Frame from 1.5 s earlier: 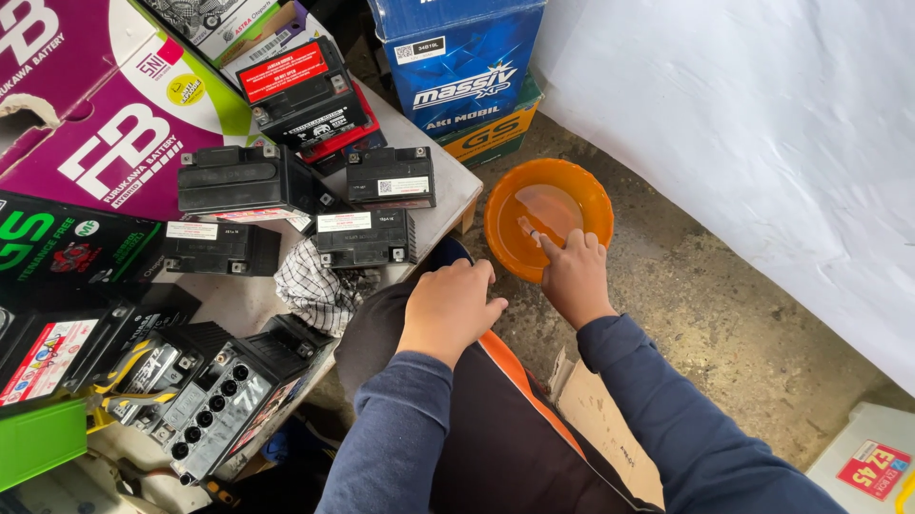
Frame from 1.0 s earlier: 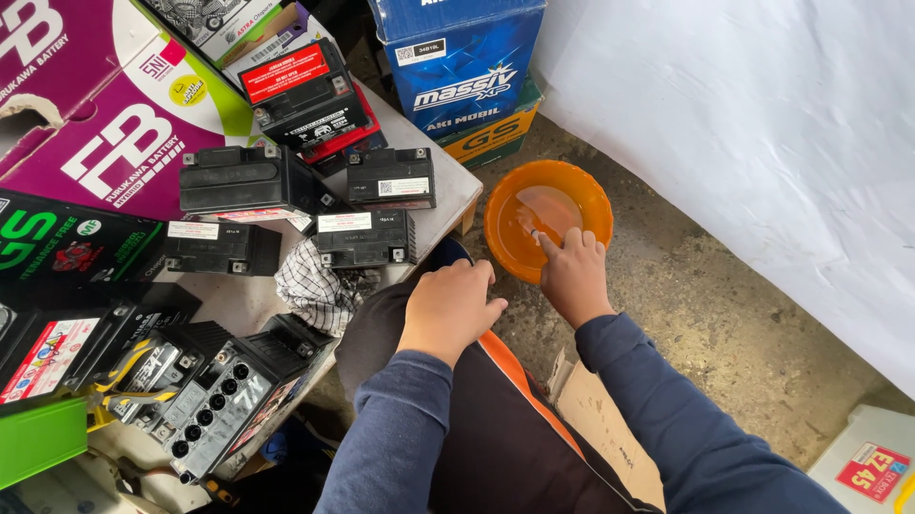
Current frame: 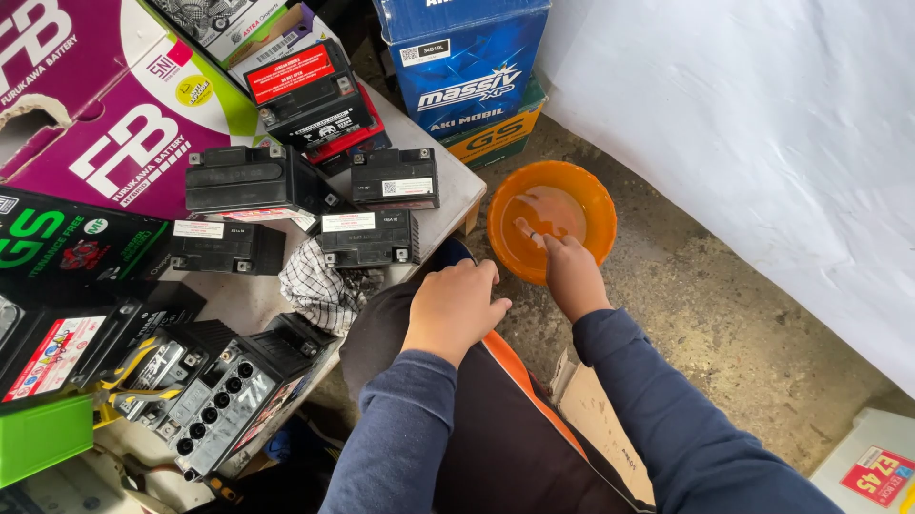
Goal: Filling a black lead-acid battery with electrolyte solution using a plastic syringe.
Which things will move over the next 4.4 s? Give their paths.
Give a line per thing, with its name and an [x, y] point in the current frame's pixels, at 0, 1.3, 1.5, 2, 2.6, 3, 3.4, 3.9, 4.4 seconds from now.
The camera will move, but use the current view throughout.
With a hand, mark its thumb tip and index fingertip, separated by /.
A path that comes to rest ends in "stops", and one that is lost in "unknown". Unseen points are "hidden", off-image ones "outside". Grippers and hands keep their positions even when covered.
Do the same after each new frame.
clear plastic syringe: [536, 237] [534, 238] [534, 237] [534, 238] [535, 239] [538, 217] [551, 207] [323, 233] [152, 329]
left hand: [502, 304]/[492, 285] [502, 302]/[492, 285] [502, 303]/[492, 285] [502, 302]/[492, 285] [501, 301]/[492, 285] [502, 301]/[495, 283] [485, 350]/[482, 329] [128, 408]/[119, 392] [152, 372]/[149, 351]
right hand: [555, 255]/[551, 246] [564, 257]/[552, 248] [563, 256]/[548, 246] [561, 257]/[542, 239] [548, 251]/[546, 243] [550, 225]/[553, 212] [563, 197]/[573, 175] [339, 209]/[330, 163] [128, 306]/[135, 326]

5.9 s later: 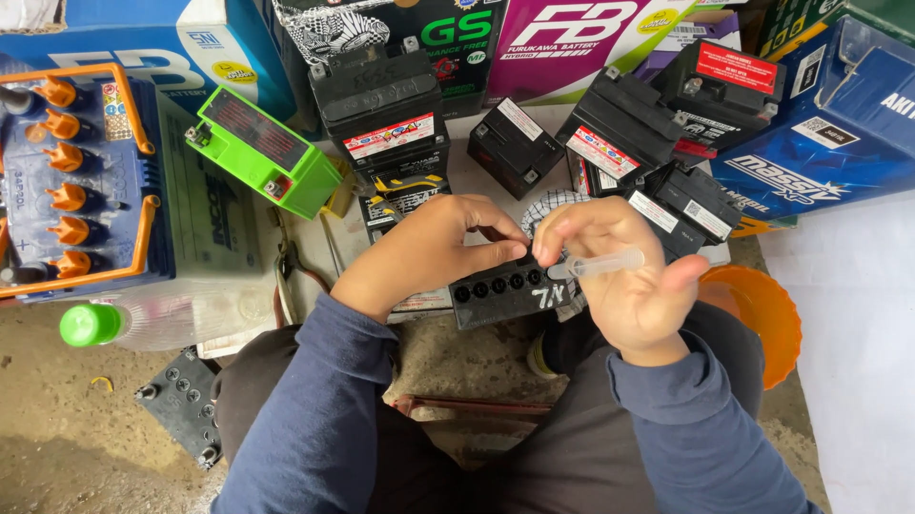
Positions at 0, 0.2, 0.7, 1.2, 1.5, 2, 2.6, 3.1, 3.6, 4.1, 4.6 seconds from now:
right hand: [710, 267]/[560, 237] [689, 260]/[569, 229] [672, 259]/[541, 253] [658, 251]/[543, 235] [652, 250]/[549, 209] [638, 249]/[546, 200] [622, 250]/[543, 196] [610, 254]/[541, 195] [602, 255]/[541, 195] [596, 258]/[539, 197] [593, 258]/[539, 198]

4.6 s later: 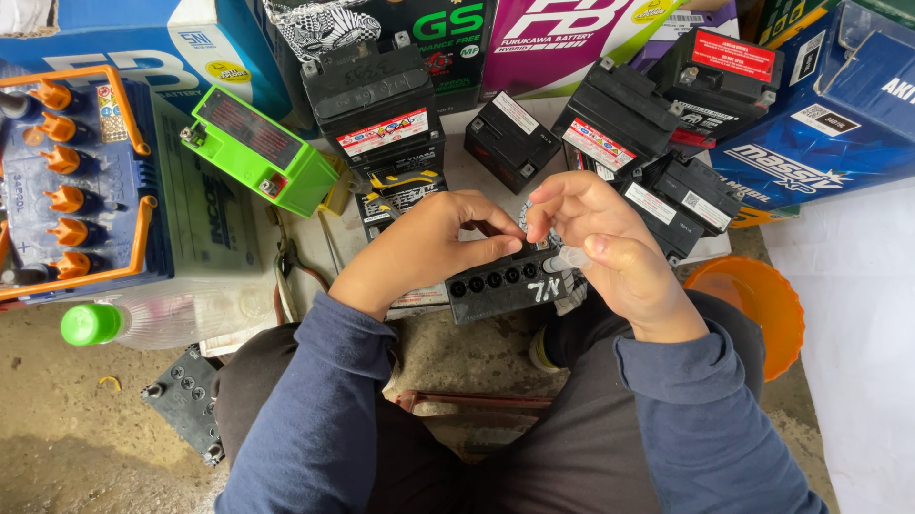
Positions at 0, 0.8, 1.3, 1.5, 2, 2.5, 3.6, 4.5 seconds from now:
clear plastic syringe: [568, 258] [566, 259] [565, 258] [565, 259] [565, 260] [565, 260] [573, 260] [605, 247]
right hand: [589, 251]/[535, 192] [583, 251]/[533, 191] [577, 251]/[532, 191] [577, 251]/[532, 190] [574, 252]/[533, 191] [572, 253]/[531, 192] [549, 267]/[539, 240] [589, 250]/[609, 187]

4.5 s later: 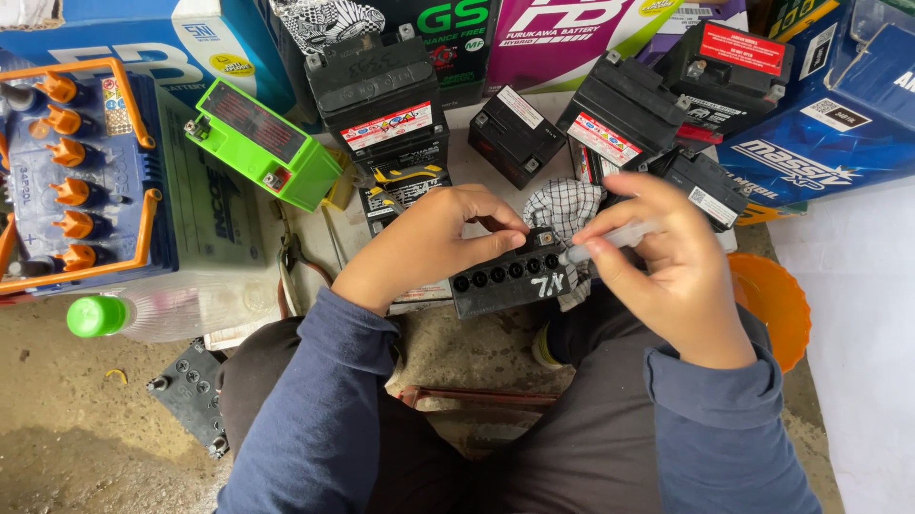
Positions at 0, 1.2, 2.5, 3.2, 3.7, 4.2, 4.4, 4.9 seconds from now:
clear plastic syringe: [608, 241] [765, 345] [717, 321] [724, 326] [728, 326] [721, 323] stops
left hand: [522, 241]/[527, 237] [779, 408]/[811, 383] [722, 355]/[714, 344] [718, 349]/[708, 337] stops
right hand: [592, 244]/[612, 180] [768, 357]/[768, 348] [718, 337]/[722, 331] [728, 343]/[725, 334] [734, 355]/[727, 335] stops

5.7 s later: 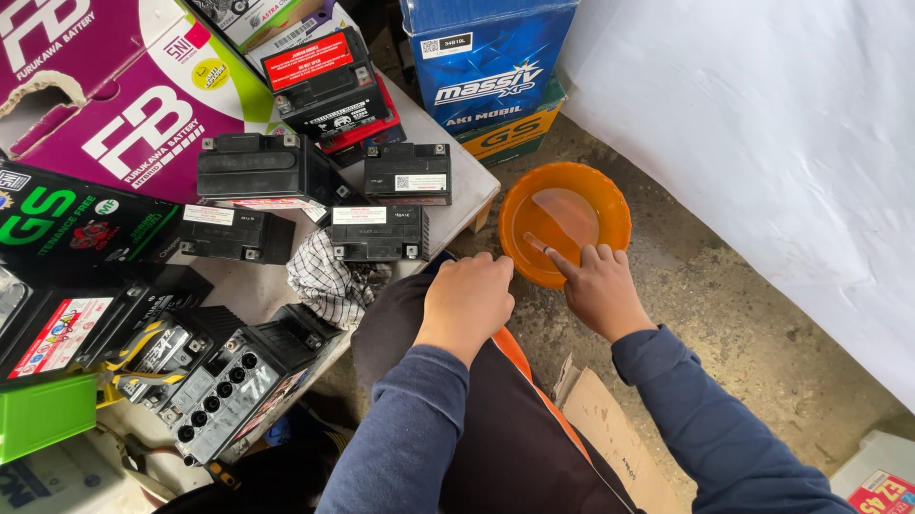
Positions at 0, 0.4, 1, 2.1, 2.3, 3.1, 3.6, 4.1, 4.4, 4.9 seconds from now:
clear plastic syringe: [540, 247] [542, 248] [545, 248] [566, 231] [567, 217] [345, 313] [192, 376] [152, 305] [186, 297] [198, 302]
left hand: [499, 291]/[501, 279] [499, 292]/[501, 279] [498, 293]/[500, 279] [497, 292]/[499, 277] [497, 280]/[496, 261] [352, 344]/[334, 313] [193, 437]/[141, 396] [138, 350]/[159, 320] [166, 348]/[180, 321] [175, 355]/[176, 320]
right hand: [575, 274]/[553, 253] [573, 276]/[552, 254] [573, 272]/[553, 248] [583, 228]/[574, 210] [591, 213]/[582, 191] [374, 285]/[360, 213] [175, 380]/[159, 295] [124, 311]/[105, 273] [171, 299]/[175, 316] [168, 323]/[220, 338]

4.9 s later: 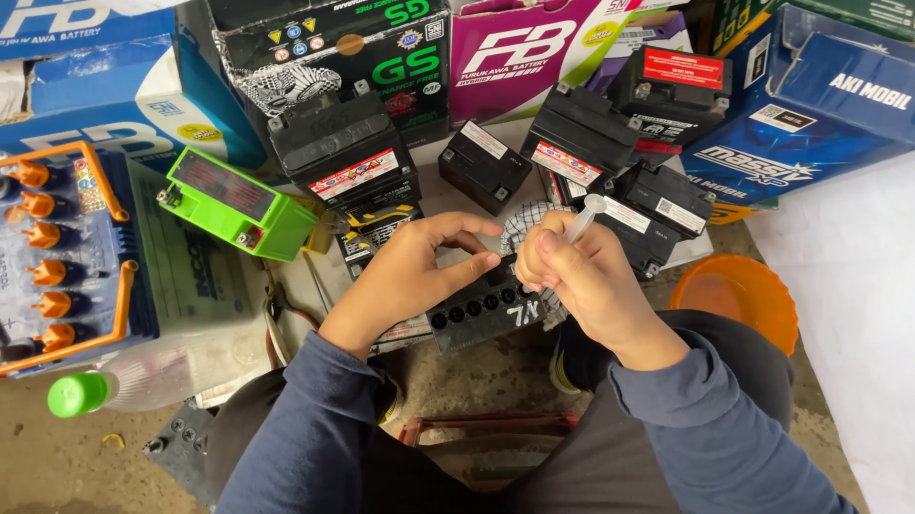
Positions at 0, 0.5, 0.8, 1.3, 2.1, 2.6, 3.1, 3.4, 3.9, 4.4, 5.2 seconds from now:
clear plastic syringe: [572, 233] [557, 271] [551, 281] [545, 286] stops
right hand: [537, 236]/[556, 271] [508, 270]/[553, 302] [495, 285]/[549, 310] [627, 289]/[531, 246] [585, 294]/[518, 232] [588, 294]/[506, 227] [590, 293]/[501, 224] [586, 296]/[497, 226] stops

